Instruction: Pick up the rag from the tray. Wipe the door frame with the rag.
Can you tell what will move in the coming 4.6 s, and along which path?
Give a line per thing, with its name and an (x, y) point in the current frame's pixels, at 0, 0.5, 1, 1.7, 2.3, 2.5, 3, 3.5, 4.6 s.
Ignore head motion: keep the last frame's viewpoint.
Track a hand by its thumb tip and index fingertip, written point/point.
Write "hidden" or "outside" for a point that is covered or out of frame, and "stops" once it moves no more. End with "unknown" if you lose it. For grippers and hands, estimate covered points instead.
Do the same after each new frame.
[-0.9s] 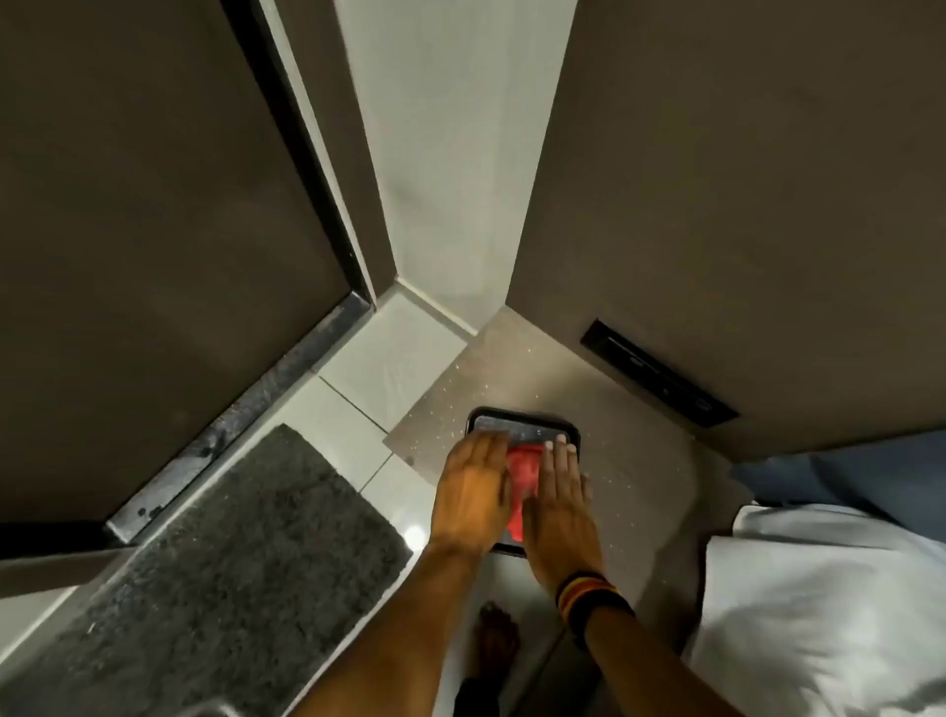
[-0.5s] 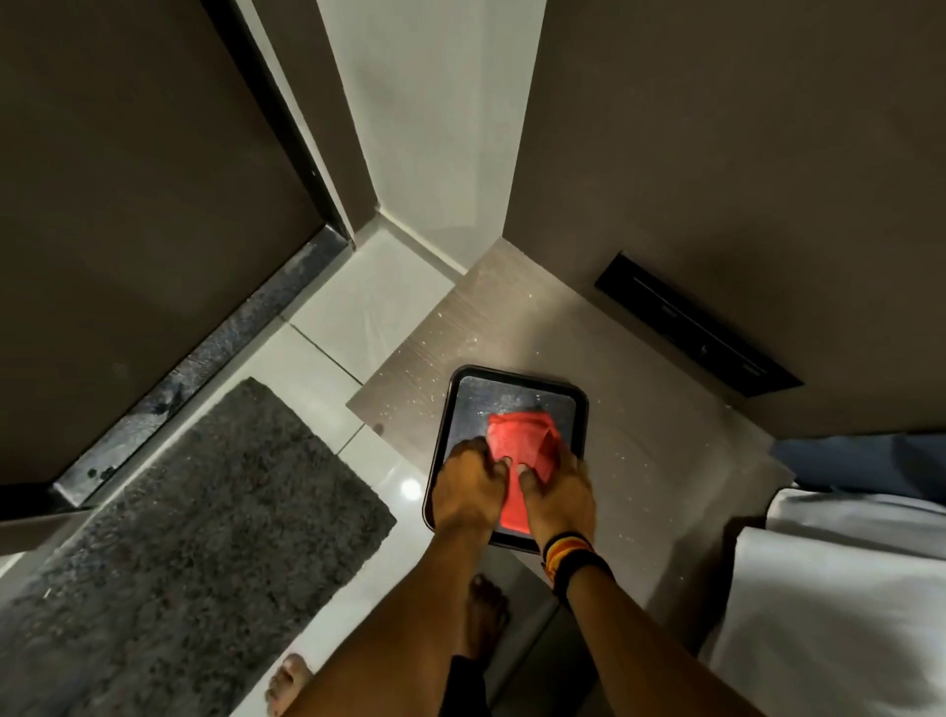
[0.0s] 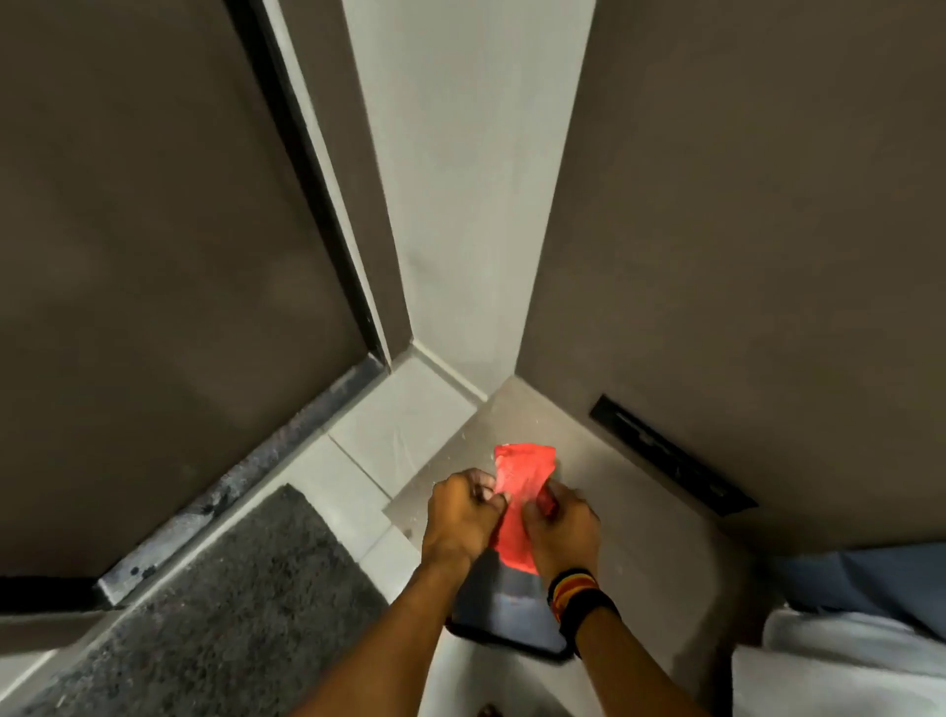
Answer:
red rag: (522, 503) outside hidden hidden hidden hidden hidden hidden hidden
left hand: (504, 498)/(499, 502) outside unknown
right hand: (529, 504)/(534, 492) outside unknown

